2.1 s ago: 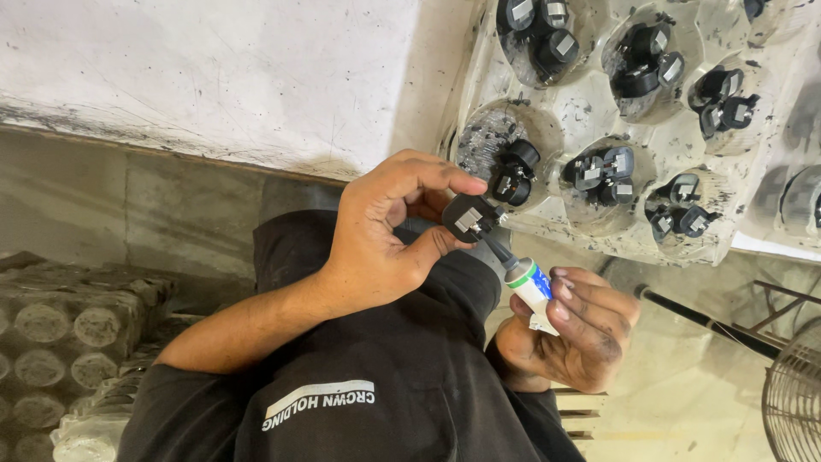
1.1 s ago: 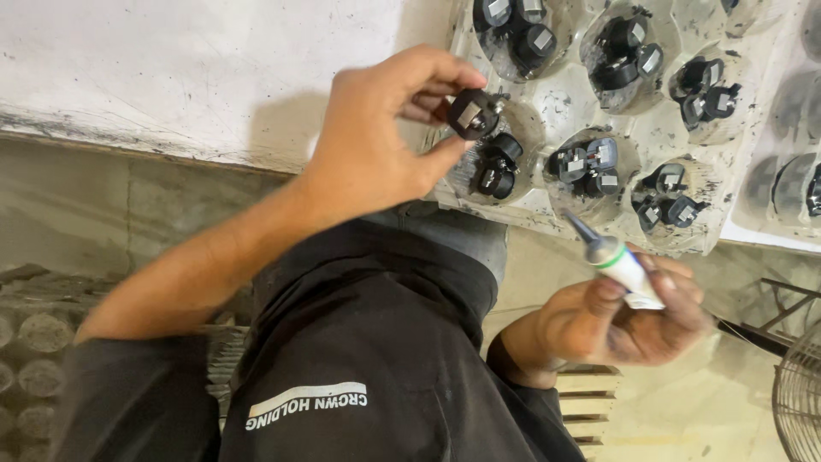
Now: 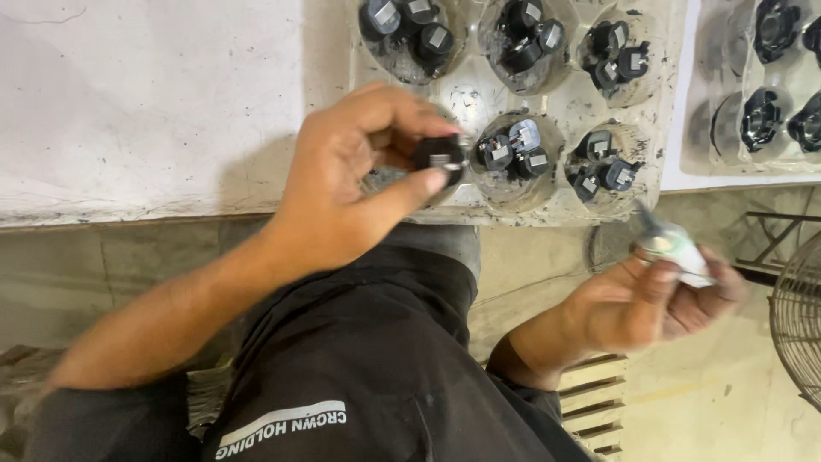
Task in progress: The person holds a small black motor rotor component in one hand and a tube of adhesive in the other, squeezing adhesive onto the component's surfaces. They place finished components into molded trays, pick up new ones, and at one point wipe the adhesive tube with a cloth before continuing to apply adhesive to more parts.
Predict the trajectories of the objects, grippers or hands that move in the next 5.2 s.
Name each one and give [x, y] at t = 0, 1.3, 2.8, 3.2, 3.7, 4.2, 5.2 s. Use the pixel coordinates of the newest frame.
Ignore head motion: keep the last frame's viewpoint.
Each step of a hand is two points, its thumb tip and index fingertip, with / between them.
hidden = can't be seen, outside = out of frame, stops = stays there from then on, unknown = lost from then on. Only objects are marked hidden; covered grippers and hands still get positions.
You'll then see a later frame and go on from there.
white adhesive tube with dark nozzle: [675, 249] [486, 265] [488, 266] [501, 259] [617, 253] [614, 250] [599, 236]
small black coil component: [440, 159] [398, 213] [410, 237] [401, 235] [387, 185] [400, 189] [414, 194]
small black coil component: [434, 180] [434, 180] [434, 180] [434, 180] [434, 180] [434, 180] [446, 118]
left hand: [435, 176]/[453, 143] [403, 231]/[410, 174] [403, 260]/[421, 210] [402, 256]/[410, 203] [413, 203]/[370, 182] [420, 213]/[366, 201] [433, 142]/[458, 107]
right hand: [671, 274]/[721, 268] [477, 279]/[525, 295] [490, 273]/[527, 294] [498, 270]/[541, 283] [624, 269]/[663, 293] [622, 266]/[653, 285] [584, 253]/[637, 255]

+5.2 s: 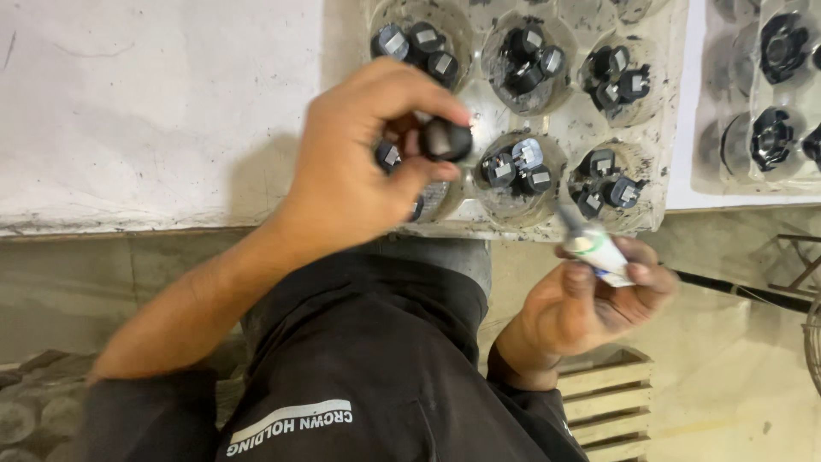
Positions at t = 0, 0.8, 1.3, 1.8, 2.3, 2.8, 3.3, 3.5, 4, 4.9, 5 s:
white adhesive tube with dark nozzle: [597, 252] [503, 248] [497, 244] [503, 238] [497, 240] [494, 240] [598, 242] [603, 245] [597, 245] [529, 266] [523, 272]
small black coil component: [445, 139] [415, 196] [413, 193] [411, 199] [428, 216] [413, 217] [439, 178] [449, 180] [442, 178] stops
small black coil component: [391, 44] [391, 44] [391, 44] [391, 44] [391, 44] [391, 44] [391, 44] [391, 44] [400, 48] [399, 209] [393, 206]
left hand: [433, 161]/[453, 129] [418, 215]/[421, 162] [419, 213]/[422, 157] [427, 222]/[419, 166] [425, 237]/[439, 188] [409, 231]/[433, 195] [448, 204]/[449, 161] [444, 199]/[436, 172] [417, 78]/[399, 30] [446, 225]/[428, 180] [436, 219]/[428, 178]
right hand: [582, 268]/[635, 270] [501, 258]/[548, 278] [488, 249]/[535, 270] [497, 243]/[543, 263] [493, 251]/[539, 269] [487, 249]/[533, 266] [598, 256]/[647, 282] [606, 258]/[652, 283] [602, 261]/[647, 278] [526, 277]/[583, 292] [524, 283]/[583, 300]

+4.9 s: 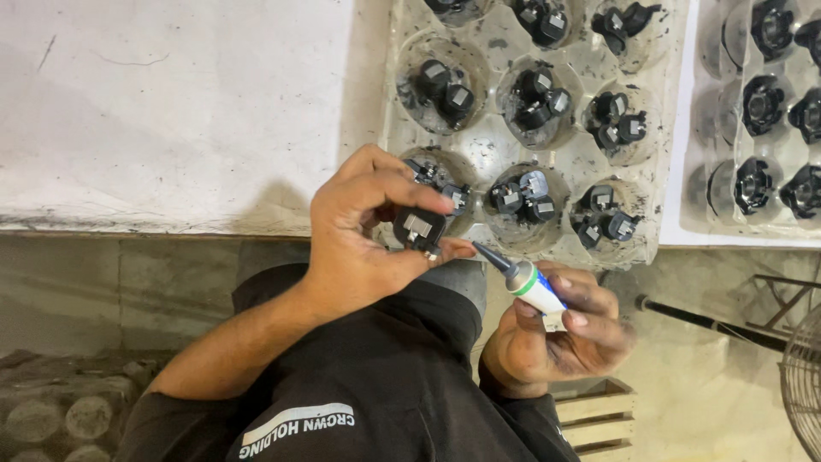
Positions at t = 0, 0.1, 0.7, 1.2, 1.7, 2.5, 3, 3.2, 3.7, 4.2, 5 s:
white adhesive tube with dark nozzle: [532, 287] [526, 293] [512, 290] [507, 287] [507, 284] [518, 283] [515, 269] [573, 282] [586, 289] [579, 290] [573, 291]
small black coil component: [418, 227] [415, 224] [427, 228] [432, 229] [430, 225] [445, 248] [437, 241] [437, 173] [456, 52] [453, 56] [440, 58]
left hand: [457, 245]/[445, 201] [449, 238]/[447, 200] [437, 242]/[442, 197] [433, 247]/[444, 198] [441, 251]/[440, 194] [441, 271]/[455, 226] [431, 262]/[448, 216] [436, 206]/[438, 156] [462, 76]/[450, 39] [453, 79]/[444, 50] [439, 76]/[432, 43]
right hand: [529, 298]/[583, 315] [527, 304]/[582, 323] [506, 298]/[552, 320] [500, 280]/[543, 311] [501, 281]/[547, 313] [517, 284]/[559, 312] [511, 277]/[556, 294] [569, 298]/[619, 318] [585, 299]/[628, 323] [580, 300]/[618, 322] [570, 304]/[613, 322]

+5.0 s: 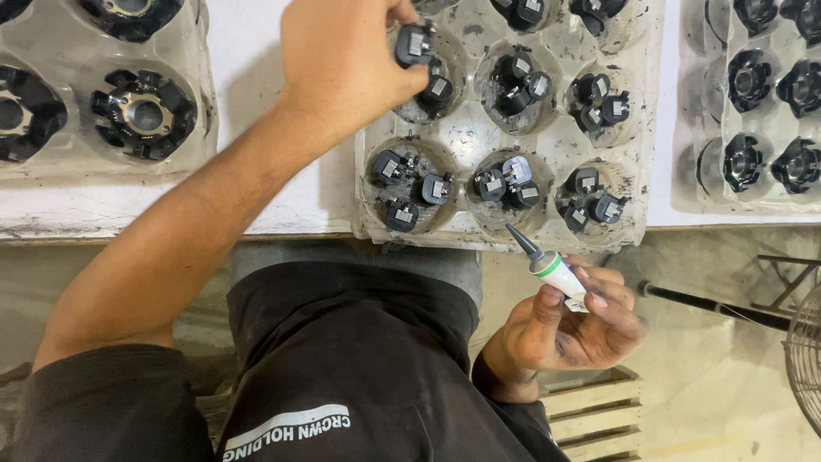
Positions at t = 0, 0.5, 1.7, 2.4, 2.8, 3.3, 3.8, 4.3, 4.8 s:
white adhesive tube with dark nozzle: [557, 273] [554, 271] [442, 223] [432, 253] [428, 272] [409, 275] [416, 276] [425, 263] [418, 264]
small black coil component: [413, 45] [395, 72] [378, 74] stops
black stator with metal center ring: [145, 115] [145, 115] [139, 163] [276, 175] [238, 208] [227, 226] [221, 219] [235, 214] [258, 215]
left hand: [415, 64]/[405, 31] [399, 104]/[361, 65] [181, 201]/[175, 182] [226, 141]/[296, 95] [245, 200]/[302, 157] [260, 222]/[313, 181] [250, 202]/[314, 176] [248, 200]/[293, 162] [263, 196]/[309, 165]
right hand: [555, 287]/[598, 302] [552, 284]/[596, 298] [437, 244]/[481, 234] [428, 263]/[473, 273] [427, 290]/[473, 298] [413, 278]/[434, 301] [423, 275]/[437, 300] [419, 261]/[459, 284] [414, 269]/[451, 288]

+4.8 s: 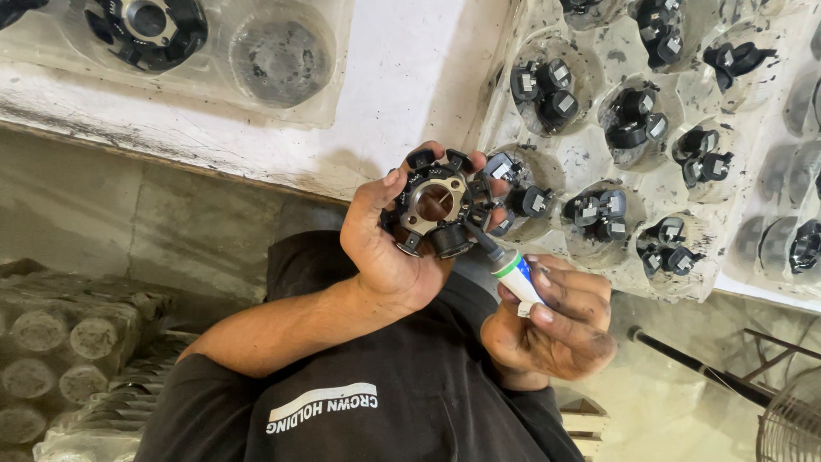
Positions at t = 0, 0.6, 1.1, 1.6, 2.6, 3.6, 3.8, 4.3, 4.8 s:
white adhesive tube with dark nozzle: [516, 276] [528, 273] [558, 277] [549, 263] [510, 285] [508, 279] [518, 279] [521, 282] [512, 277]
black stator with metal center ring: [435, 203] [393, 165] [286, 58] [282, 49] stops
black stator with metal center ring: outside outside outside outside [459, 232] [458, 212] [440, 210] [444, 207] [447, 200]
left hand: [390, 173]/[440, 153] [327, 129]/[391, 117] [270, 6]/outside outside [432, 231]/[470, 179] [423, 202]/[465, 164] [373, 170]/[439, 147] [372, 157]/[446, 154] [386, 149]/[457, 154]
right hand: [509, 279]/[548, 308] [516, 281]/[568, 300] [552, 284]/[604, 310] [544, 271]/[596, 288] [498, 291]/[544, 316] [516, 277]/[537, 310] [514, 283]/[550, 310] [514, 283]/[555, 317] [510, 281]/[542, 307]

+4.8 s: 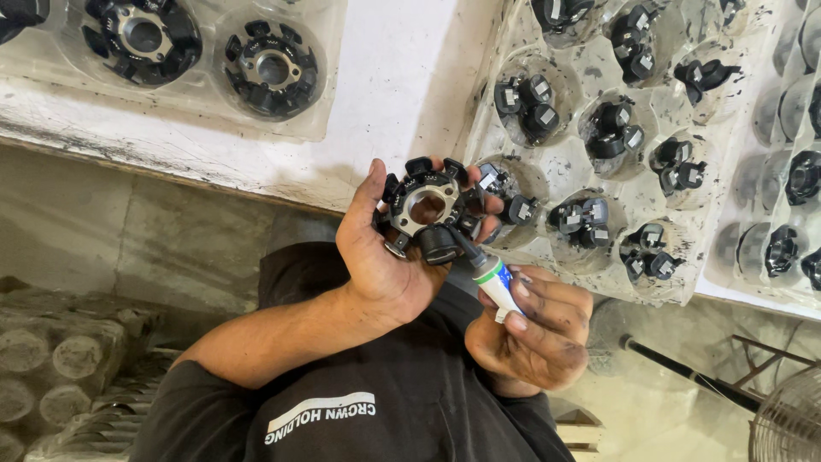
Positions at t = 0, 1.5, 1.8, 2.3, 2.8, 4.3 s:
white adhesive tube with dark nozzle: [495, 284] [511, 245] [496, 239] [499, 252] [494, 283] [486, 280]
black stator with metal center ring: [427, 209] outside outside outside outside hidden
black stator with metal center ring: [144, 36] [144, 36] [125, 32] [232, 173] [406, 214] [395, 202]
left hand: [372, 162]/[439, 166] [140, 37]/[123, 19] [143, 91]/[116, 71] [263, 213]/[260, 116] [409, 238]/[426, 174] [351, 167]/[404, 144]
right hand: [494, 288]/[524, 312] [508, 252]/[551, 263] [491, 249]/[534, 254] [493, 262]/[542, 271] [482, 292]/[531, 313] [480, 284]/[516, 309]

